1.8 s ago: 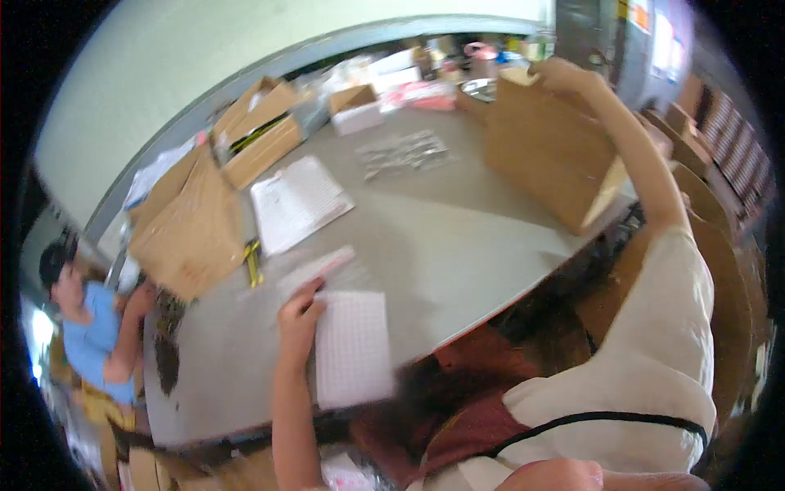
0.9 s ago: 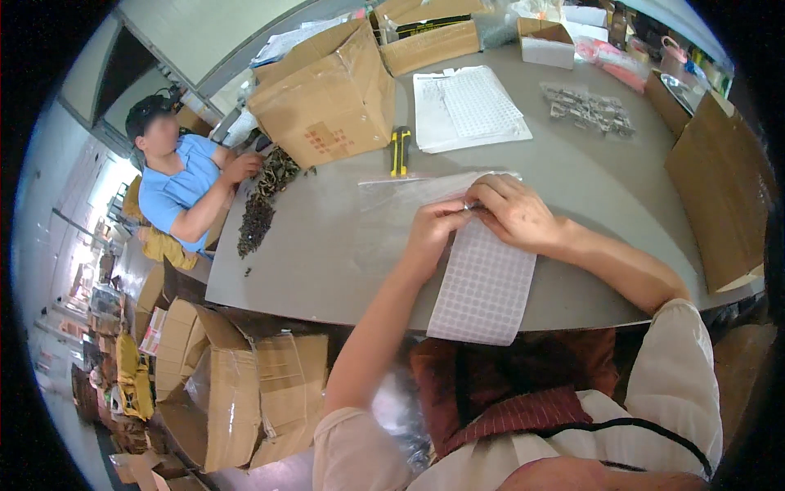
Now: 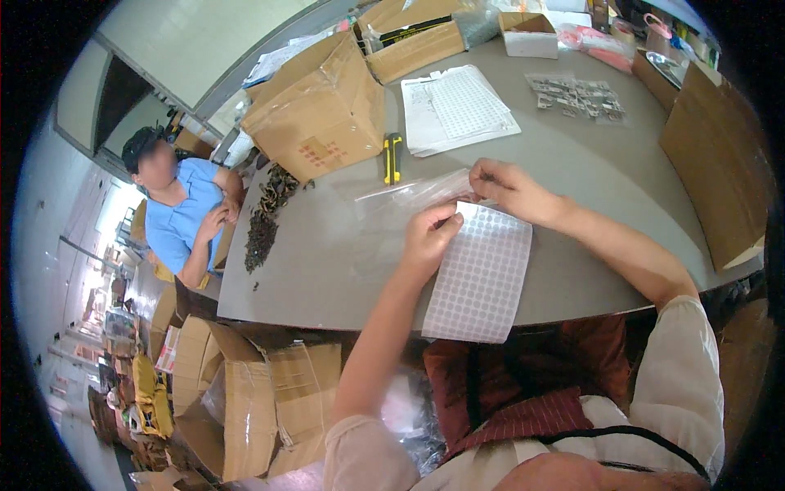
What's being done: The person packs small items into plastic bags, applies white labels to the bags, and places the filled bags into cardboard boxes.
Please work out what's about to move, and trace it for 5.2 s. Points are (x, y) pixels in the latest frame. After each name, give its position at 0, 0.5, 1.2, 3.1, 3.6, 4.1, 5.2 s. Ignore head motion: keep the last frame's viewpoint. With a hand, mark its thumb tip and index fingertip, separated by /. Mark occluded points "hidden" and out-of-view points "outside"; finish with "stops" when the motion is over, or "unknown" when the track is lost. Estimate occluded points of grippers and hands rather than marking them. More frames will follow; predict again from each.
sheet of round white stickers: (478, 275) (473, 291) (471, 289) (481, 273) (477, 269) (478, 274) (478, 289)
stack of clear zip bags: (411, 211) (416, 199) (417, 195) (440, 185) (425, 195) (425, 195) (417, 202)
left hand: (460, 222)/(466, 220) (458, 234)/(457, 229) (454, 237)/(448, 231) (462, 223)/(455, 218) (462, 212)/(460, 207) (467, 225)/(472, 204) (482, 242)/(480, 235)
right hand: (474, 189)/(474, 189) (480, 176)/(467, 170) (503, 209)/(496, 208) unknown

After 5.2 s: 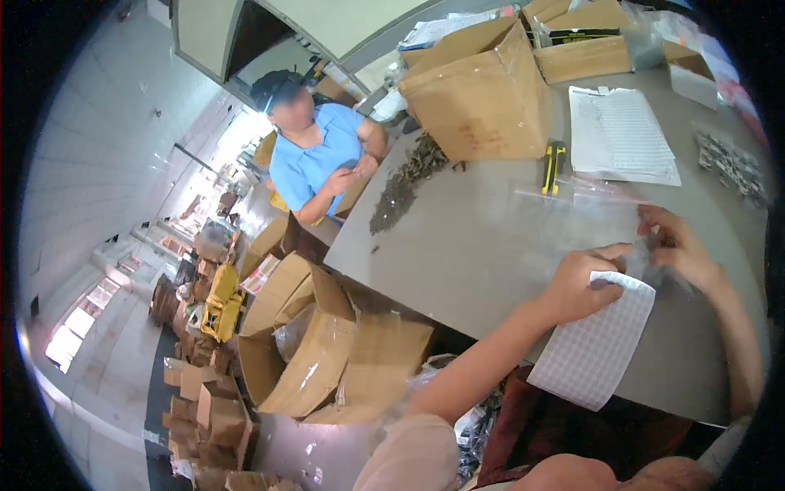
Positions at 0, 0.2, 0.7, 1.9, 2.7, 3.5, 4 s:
sheet of round white stickers: (594, 341) (595, 344) (600, 326) (588, 362) (598, 328) (596, 329) (595, 376)
stack of clear zip bags: (567, 227) (568, 227) (562, 226) (576, 240) (573, 236) (573, 236) (570, 251)
clear zip bags with white stickers: hidden hidden hidden (641, 287) (665, 319) stops
left hand: (616, 296)/(616, 287) (615, 301)/(619, 288) (606, 269)/(605, 256) (610, 328)/(621, 316) (606, 271)/(603, 270) (604, 270)/(602, 268) (620, 340)/(636, 328)
right hand: (652, 264)/(640, 235) (649, 248)/(641, 228) (635, 257)/(634, 247) (627, 258)/(628, 248) (631, 268)/(633, 259) (627, 261)/(629, 258) (621, 251)/(612, 247)

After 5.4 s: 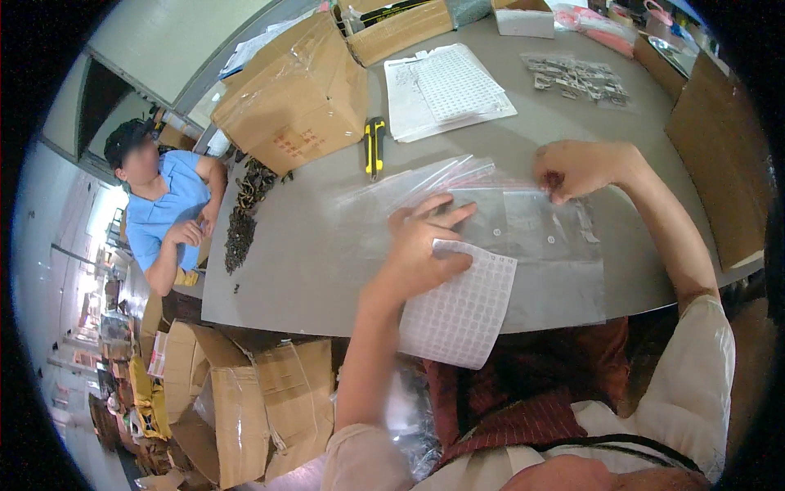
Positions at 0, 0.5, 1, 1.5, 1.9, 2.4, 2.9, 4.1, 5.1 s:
sheet of round white stickers: (459, 304) (460, 307) (443, 291) (450, 287) (456, 275) (468, 274) (489, 288) stops
stack of clear zip bags: (399, 209) (398, 207) (399, 190) (400, 200) (398, 202) (395, 208) stops
clear zip bags with white stickers: (546, 245) (528, 240) (710, 168) hidden hidden hidden hidden hidden hidden
left hand: (460, 266)/(455, 257) (466, 267)/(464, 255) (444, 242)/(440, 219) (440, 240)/(438, 208) (450, 220)/(445, 189) (445, 215)/(447, 204) (460, 225)/(461, 223) (458, 221)/(462, 218) (467, 232)/(467, 227)
right hand: (556, 197)/(553, 178) (530, 194)/(520, 178) (730, 129)/(717, 110) unknown

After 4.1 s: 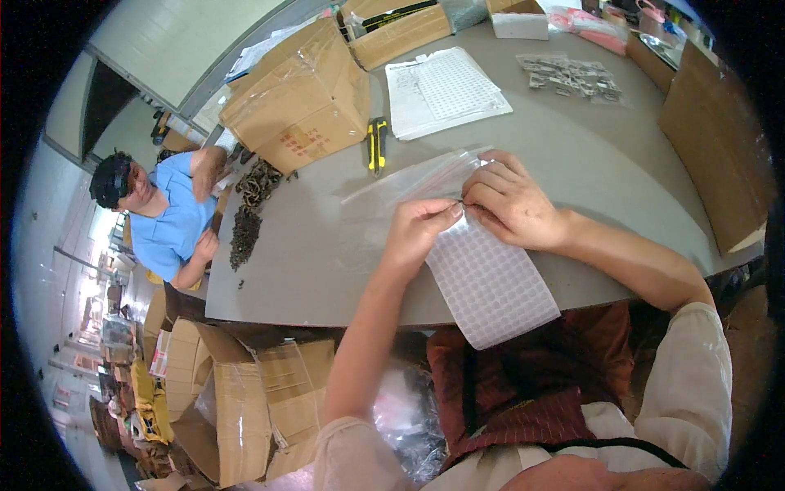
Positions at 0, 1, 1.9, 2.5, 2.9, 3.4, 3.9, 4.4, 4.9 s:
sheet of round white stickers: (491, 277) (494, 276) (488, 306) (496, 280) (483, 278) (490, 277) (488, 273) (490, 290) (491, 294)
stack of clear zip bags: (402, 196) (402, 196) (410, 206) (391, 204) stops
clear zip bag: hidden hidden (482, 199) (574, 164) stops
left hand: (459, 211)/(464, 209) (468, 222)/(468, 218) (500, 276)/(507, 267) (462, 216)/(465, 211) (461, 213)/(465, 210) (464, 214)/(467, 210) (463, 214)/(461, 208) (479, 235)/(478, 226) (487, 242)/(486, 231)
right hand: (475, 210)/(476, 202) (474, 191)/(474, 193) (493, 201)/(494, 194) (488, 210)/(484, 196) (479, 207)/(474, 193) (478, 206)/(475, 197) (476, 181)/(473, 181) (428, 162)/(424, 161) (436, 187)/(434, 178)

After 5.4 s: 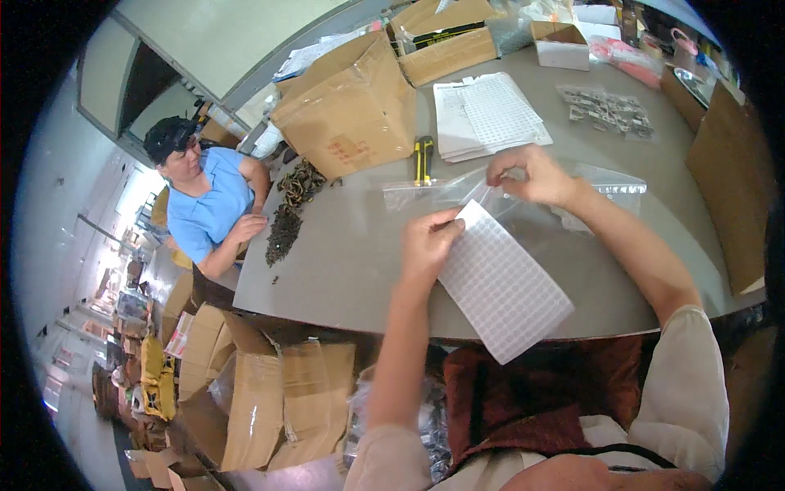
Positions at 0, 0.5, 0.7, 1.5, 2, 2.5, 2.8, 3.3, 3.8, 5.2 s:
sheet of round white stickers: (503, 282) (495, 285) (495, 284) (499, 281) (486, 314) (493, 302) (492, 301) (490, 302) (495, 312) (488, 310)
stack of clear zip bags: (432, 211) (432, 211) (432, 211) (432, 211) (432, 211) (422, 226) (418, 229) (415, 235) (432, 231) (432, 231)
clear zip bags with white stickers: hidden hidden hidden hidden (503, 206) (515, 214) (527, 200) (507, 196) (503, 188) (532, 203)
left hand: (463, 225)/(466, 216) (457, 218)/(458, 215) (456, 217)/(456, 215) (462, 220)/(459, 215) (508, 264)/(514, 251) (480, 237)/(480, 225) (480, 238)/(476, 229) (484, 237)/(482, 228) (521, 261)/(525, 252) (505, 258)/(508, 241)
right hand: (504, 191)/(499, 187) (475, 216)/(469, 203) (472, 213)/(467, 203) (472, 199)/(472, 194) (476, 184)/(472, 185) (480, 188)/(478, 180) (494, 179)/(496, 168) (497, 178)/(493, 171) (488, 152)/(486, 144) (540, 169)/(528, 154)

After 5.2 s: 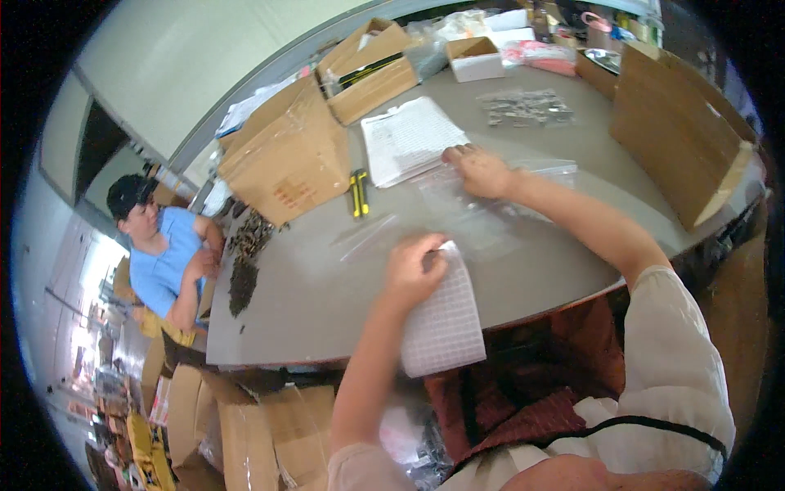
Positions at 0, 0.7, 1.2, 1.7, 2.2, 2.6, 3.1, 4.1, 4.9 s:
sheet of round white stickers: (444, 313) (443, 306) (443, 304) (445, 312) (431, 314) (425, 279) (404, 267) (391, 446) hidden
stack of clear zip bags: (374, 249) (372, 245) (368, 240) (384, 234) (396, 234) (424, 217) (414, 222) (397, 229) (442, 193)
clear zip bag: (546, 188) (559, 215) (554, 191) hidden hidden hidden hidden hidden hidden
clear zip bags with white stickers: (466, 209) (546, 184) (554, 183) hidden hidden hidden hidden hidden hidden
left hand: (449, 261)/(448, 245) (399, 244)/(391, 247) (399, 241)/(391, 241) (419, 247)/(412, 246) (429, 244)/(421, 240) (378, 215)/(373, 213) (333, 245)/(333, 245) (365, 278)/(356, 254) (479, 213)/(468, 182)
right hand: (468, 176)/(454, 164) (561, 192)/(556, 186) (564, 160)/(556, 148) unknown

